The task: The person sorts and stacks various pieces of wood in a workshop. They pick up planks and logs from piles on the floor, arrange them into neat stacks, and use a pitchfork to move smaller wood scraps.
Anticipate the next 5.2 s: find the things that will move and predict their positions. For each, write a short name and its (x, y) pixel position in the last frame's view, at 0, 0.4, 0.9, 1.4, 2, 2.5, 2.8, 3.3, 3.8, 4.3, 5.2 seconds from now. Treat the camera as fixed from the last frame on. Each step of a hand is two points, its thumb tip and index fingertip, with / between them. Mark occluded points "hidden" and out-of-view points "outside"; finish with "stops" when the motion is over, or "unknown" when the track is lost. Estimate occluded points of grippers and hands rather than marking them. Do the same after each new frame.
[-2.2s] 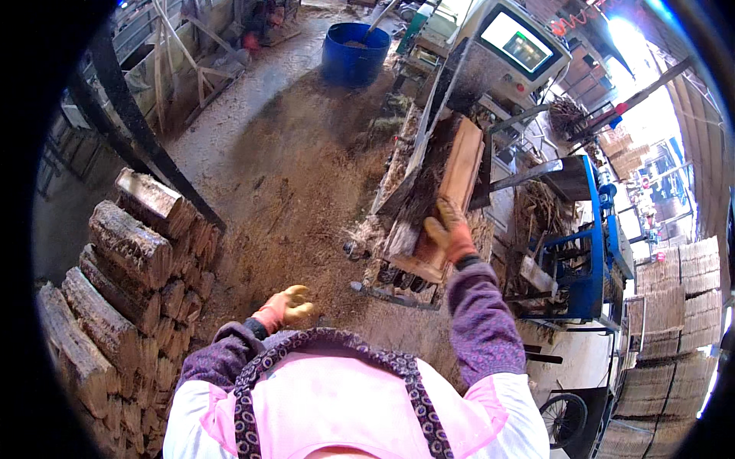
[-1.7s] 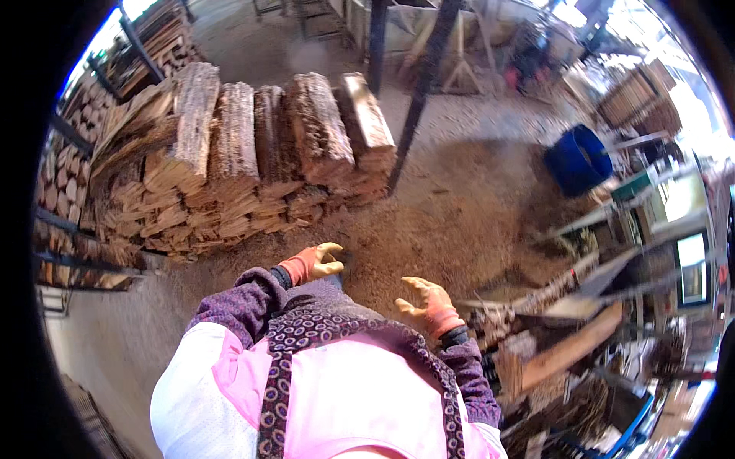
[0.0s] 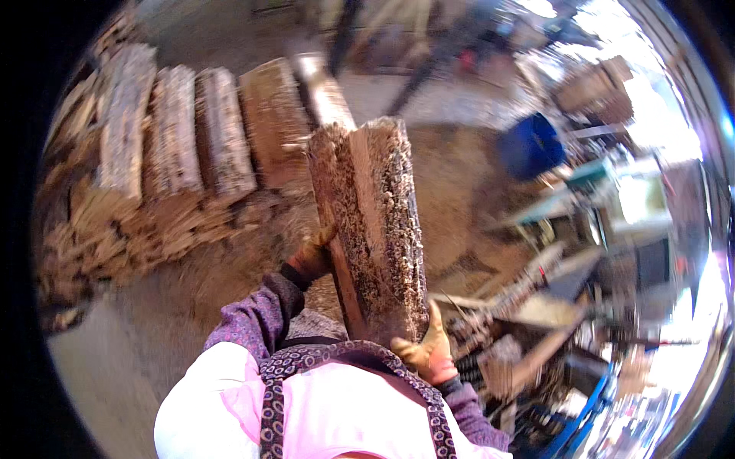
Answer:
dark-edged reddish wood slab: (348, 235) (554, 374) (242, 214) (73, 154) (59, 148) stops
rough bark wood slab bundle: (390, 229) (576, 384) (579, 316) hidden hidden hidden hidden hidden hidden hidden hidden
bark-edged wood slab bundle: (276, 120) (276, 120) (276, 120) (276, 120) (261, 114) (303, 215) (363, 248) (572, 374) (588, 336) hidden hidden
pale narrow wood slab bundle: (324, 98) (324, 98) (324, 98) (324, 98) (324, 98) (324, 98) (324, 98) (324, 98) (324, 98) (311, 96) (304, 192)
left hand: (330, 230)/(340, 231) (527, 374)/(542, 361) (188, 243)/(220, 224) unknown
right hand: (392, 335)/(428, 294) (512, 412)/(534, 400) (561, 329)/(576, 327) (323, 188)/(330, 180) (306, 162)/(315, 167) (345, 299)/(368, 275) (413, 371)/(417, 341) (551, 410)/(548, 390) (538, 295)/(551, 283) (328, 130)/(339, 120) (326, 220)/(333, 209)

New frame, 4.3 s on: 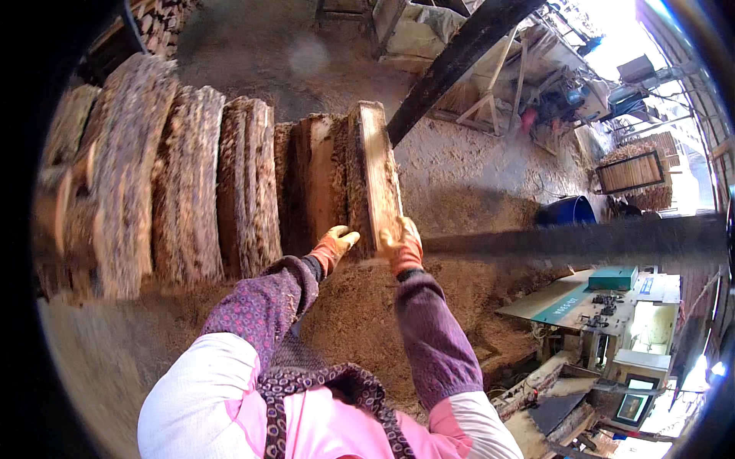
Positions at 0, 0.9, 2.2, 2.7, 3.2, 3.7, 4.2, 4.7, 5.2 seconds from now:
pale narrow wood slab bundle: (374, 174) (344, 302) outside outside hidden hidden hidden hidden hidden
pale flat wood slab: hidden (372, 192) (372, 192) (372, 192) (372, 192) (348, 188) (352, 276) outside (572, 457)
left hand: (356, 234)/(348, 227) (321, 297)/(337, 309) outside (367, 393)/(363, 373) (321, 300)/(319, 289) (287, 247)/(292, 256) (333, 258)/(350, 263) outside (384, 429)/(392, 410)
right hand: (385, 235)/(400, 222) (361, 348)/(369, 333) outside outside (365, 278)/(379, 257) (357, 229)/(353, 225) (367, 351)/(363, 329) outside outside/(581, 458)

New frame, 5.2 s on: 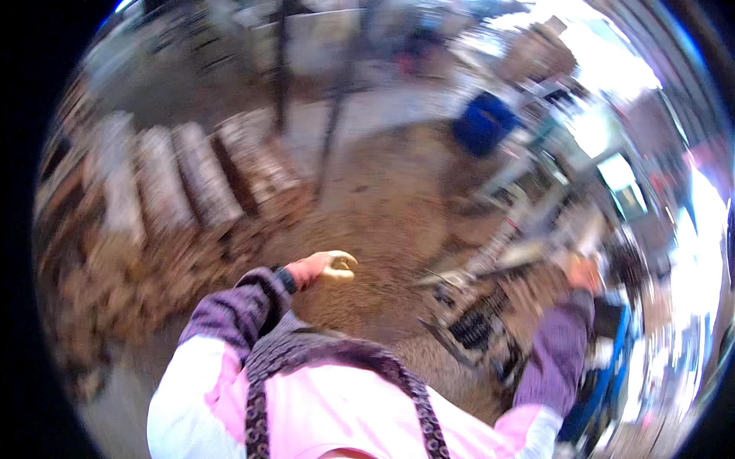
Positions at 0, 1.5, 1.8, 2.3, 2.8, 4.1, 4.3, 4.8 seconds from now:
thick dark bark slab bundle: (207, 176) (207, 176) (200, 174) (265, 213) (517, 279) hidden hidden hidden
wide tan wood slab: hidden hidden hidden (200, 186) (200, 186) (199, 189) (199, 179) (250, 237)
left hand: (347, 279)/(350, 266) (216, 232)/(222, 245) (215, 229)/(219, 235) (249, 225)/(265, 223) (495, 306)/(509, 250) (214, 369)/(219, 373) (203, 306)/(209, 311) (235, 248)/(247, 247)
right hand: (574, 233)/(585, 231) (232, 186)/(237, 192) (223, 185)/(225, 191) (312, 270)/(317, 268) (487, 337)/(515, 325) (226, 229)/(232, 221) (231, 221)/(234, 217) (300, 305)/(299, 299)

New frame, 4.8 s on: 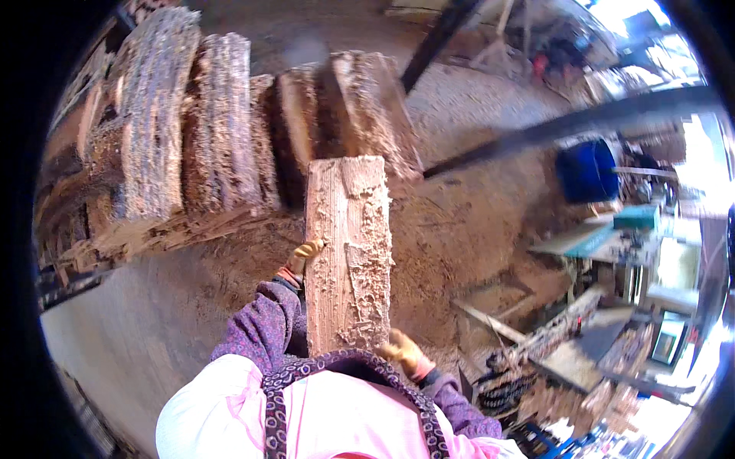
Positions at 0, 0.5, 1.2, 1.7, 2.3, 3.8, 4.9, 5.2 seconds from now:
wide tan wood slab: (348, 255) outside (630, 407) hidden hidden hidden hidden hidden
sawdust-covered wood slab bundle: (370, 112) (370, 112) (370, 112) (370, 112) (352, 118) (647, 404) hidden hidden
left hand: (313, 235)/(328, 235) (586, 416)/(594, 411) (450, 335)/(452, 324) (307, 261)/(305, 262) (336, 162)/(340, 164) (518, 451)/(542, 437) outside/(474, 455) (485, 458)/(488, 452)
right hand: (379, 346)/(375, 329) (543, 455)/(548, 436) (621, 392)/(626, 382) (378, 221)/(387, 205) (395, 179)/(395, 178) (636, 420)/(635, 414) outside outside

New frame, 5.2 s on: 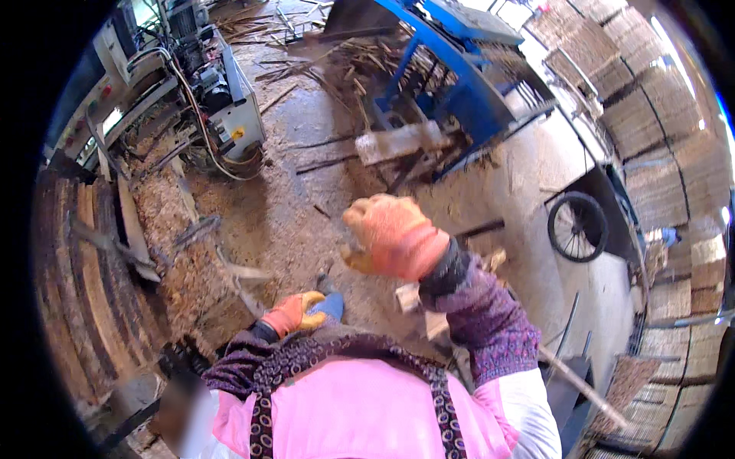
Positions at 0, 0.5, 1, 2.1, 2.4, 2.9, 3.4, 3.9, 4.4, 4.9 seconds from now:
left hand: (322, 315)/(321, 295) (317, 207)/(312, 192) (306, 116)/(298, 117) (277, 19)/(274, 24) (268, 10)/(265, 14) outside outside/(237, 5) (244, 3)/(242, 7) (252, 10)/(250, 13) (249, 11)/(248, 13)
right hand: (353, 254)/(362, 226) (315, 86)/(316, 77) outside outside outside outside outside outside (289, 18)/(296, 20) (294, 31)/(298, 33)

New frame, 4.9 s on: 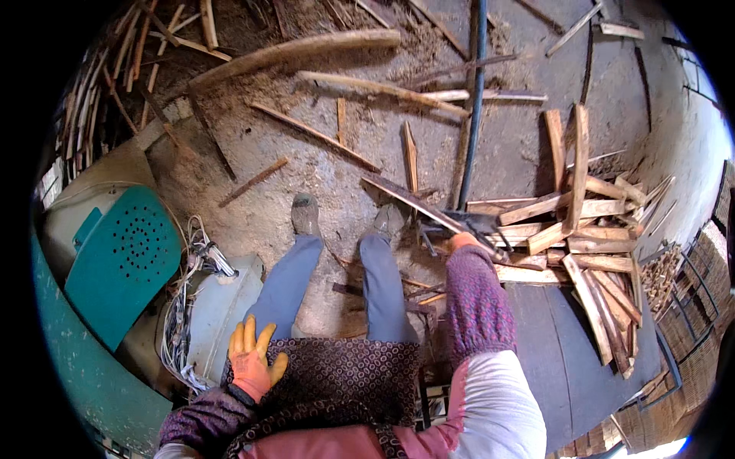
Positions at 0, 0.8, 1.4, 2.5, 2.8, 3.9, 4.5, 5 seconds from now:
four-pronged metal pitchfork: (459, 212) (216, 182) hidden hidden hidden hidden hidden hidden
left hand: (280, 356)/(270, 326) (160, 328)/(107, 268) unknown

